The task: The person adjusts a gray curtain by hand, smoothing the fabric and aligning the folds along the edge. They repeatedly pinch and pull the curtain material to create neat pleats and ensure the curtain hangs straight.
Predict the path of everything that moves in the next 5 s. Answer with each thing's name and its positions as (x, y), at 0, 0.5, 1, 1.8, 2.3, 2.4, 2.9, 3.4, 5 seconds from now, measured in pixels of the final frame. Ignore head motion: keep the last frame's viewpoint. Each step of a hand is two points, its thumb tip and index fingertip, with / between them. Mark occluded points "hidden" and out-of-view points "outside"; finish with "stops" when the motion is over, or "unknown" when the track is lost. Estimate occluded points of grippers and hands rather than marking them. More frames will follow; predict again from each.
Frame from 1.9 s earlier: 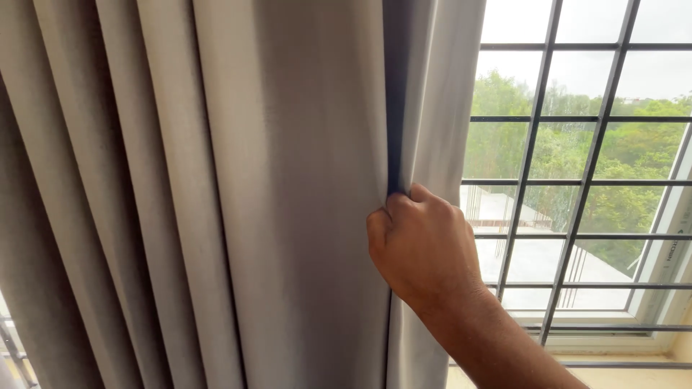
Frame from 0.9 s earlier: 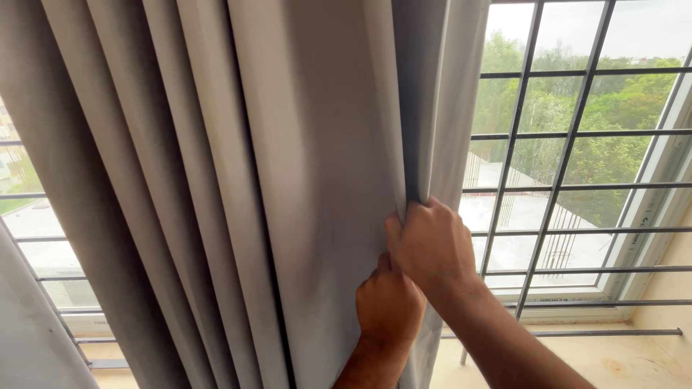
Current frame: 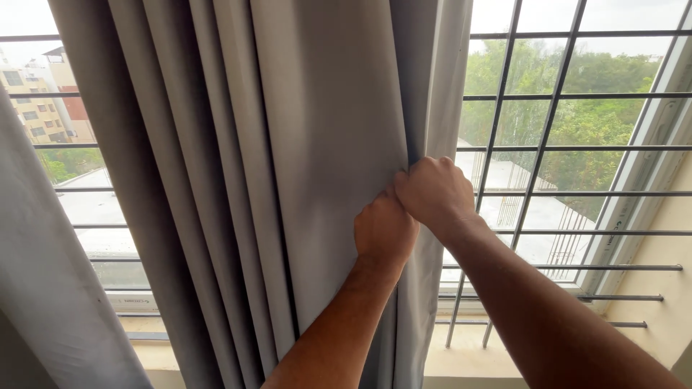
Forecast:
gray eyelet curtain: (330, 189) (321, 174) (319, 146) (321, 102) (326, 61) (328, 54) (326, 45) (326, 30) (323, 9)
left hand: (412, 203)/(398, 204) (413, 186)/(396, 188) (411, 194)/(401, 166) (424, 163)/(415, 169) (427, 120)/(408, 109) (431, 115)/(415, 122) (429, 89)/(411, 100) (436, 43)/(420, 36) outside
right hand: (401, 173)/(413, 192) (400, 153)/(413, 178) (402, 128)/(411, 152) (388, 86)/(421, 119) (385, 58)/(435, 102) (386, 39)/(438, 84) outside/(443, 42) outside/(443, 9) outside

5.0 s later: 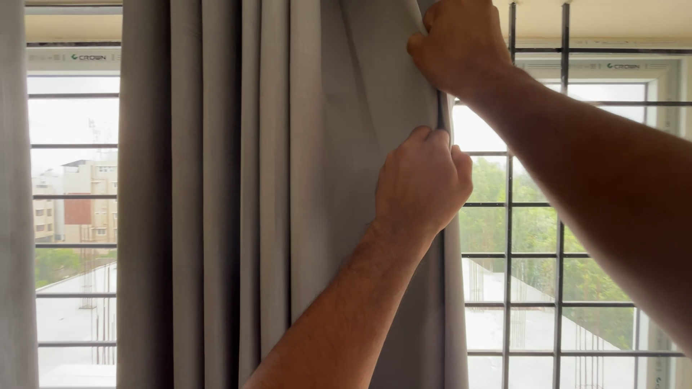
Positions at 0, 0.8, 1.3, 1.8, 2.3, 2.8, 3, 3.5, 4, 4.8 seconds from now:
gray eyelet curtain: (341, 189) (348, 178) (361, 171) (370, 170) (358, 140) (356, 127) (358, 122) (360, 115) (356, 117) (389, 127)
left hand: (456, 150)/(444, 157) (479, 117)/(464, 113) (495, 121)/(488, 102) (500, 127)/(501, 108) (482, 139)/(481, 121) (487, 154)/(487, 135) (480, 150)/(476, 132) (486, 147)/(482, 132) (500, 112)/(483, 96) (557, 105)/(546, 74)
right hand: (421, 42)/(444, 57) outside/(454, 2) unknown

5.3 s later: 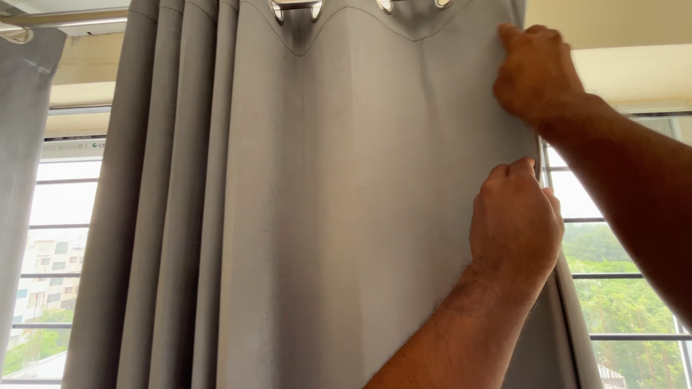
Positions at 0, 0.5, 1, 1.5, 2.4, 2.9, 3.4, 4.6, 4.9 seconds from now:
gray eyelet curtain: (373, 200) (379, 209) (349, 240) (352, 255) (365, 242) (361, 282) (387, 251) (418, 219) (428, 214)
left hand: (545, 193)/(525, 168) (577, 197)/(555, 185) (520, 215)/(503, 203) (506, 225)/(495, 215) (539, 227)/(525, 216) (536, 224)/(521, 213) (602, 196)/(594, 188) (644, 209)/(626, 188) (659, 208)/(642, 200)
right hand: (517, 68)/(504, 28) (527, 83)/(519, 38) (511, 139)/(486, 120) (506, 137)/(480, 126) (521, 133)/(500, 128) (515, 141)/(486, 121) (571, 100)/(549, 93) (560, 64)/(549, 56) (608, 69)/(586, 54)

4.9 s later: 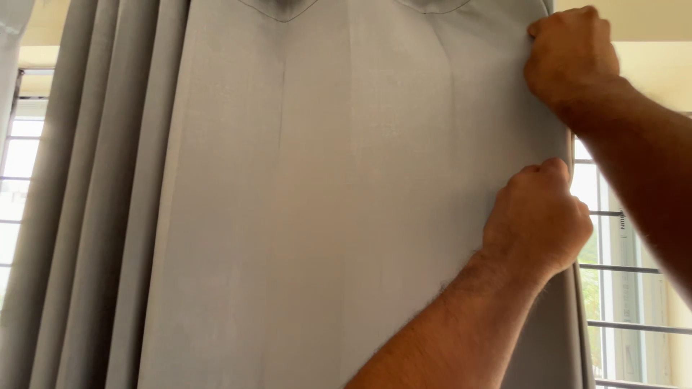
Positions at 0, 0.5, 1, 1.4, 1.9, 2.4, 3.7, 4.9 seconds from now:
gray eyelet curtain: (362, 194) (359, 192) (350, 194) (382, 208) (384, 214) (375, 211) (372, 203) (366, 182)
left hand: (567, 203)/(557, 194) (574, 205)/(565, 198) (572, 212)/(559, 199) (637, 207)/(630, 173) (631, 211)/(602, 197) (620, 186)/(574, 180) (602, 98)/(590, 100) (618, 120)/(593, 100)
right hand: (551, 55)/(535, 39) (572, 59)/(542, 25) (543, 97)/(530, 76) (611, 87)/(582, 73) (611, 118)/(584, 86) (573, 112)/(645, 61) (614, 115)/(614, 76) (577, 49)/(603, 58)

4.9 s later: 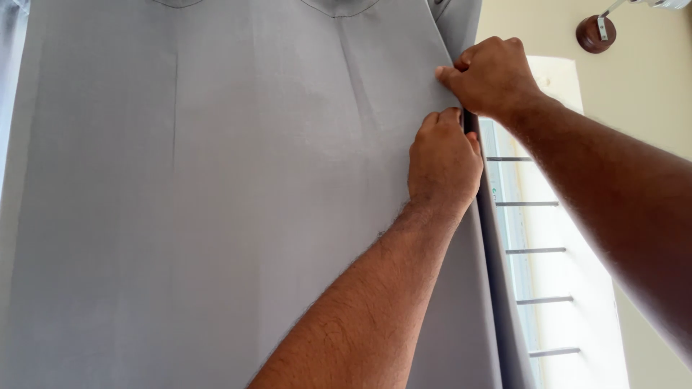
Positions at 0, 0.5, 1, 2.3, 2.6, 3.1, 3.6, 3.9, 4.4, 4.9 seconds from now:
gray eyelet curtain: (254, 194) (291, 191) (280, 194) (346, 190) (378, 191) (363, 189) (351, 191) (329, 193) (333, 190) (367, 182)
left hand: (470, 134)/(453, 117) (503, 142)/(484, 127) (468, 189)/(452, 170) (474, 225)/(455, 204) (498, 227)/(480, 206) (510, 226)/(492, 208) (511, 209)/(486, 195) (549, 174)/(472, 162) (500, 158)/(485, 132) (605, 137)/(600, 135)
right hand: (439, 73)/(460, 82) (520, 46)/(536, 61) (455, 71)/(477, 87) (511, 67)/(535, 63) (566, 47)/(585, 56) (536, 55)/(567, 69) (623, 66)/(609, 57) (588, 79)/(562, 55) (565, 100)/(546, 72) (603, 61)/(587, 48)

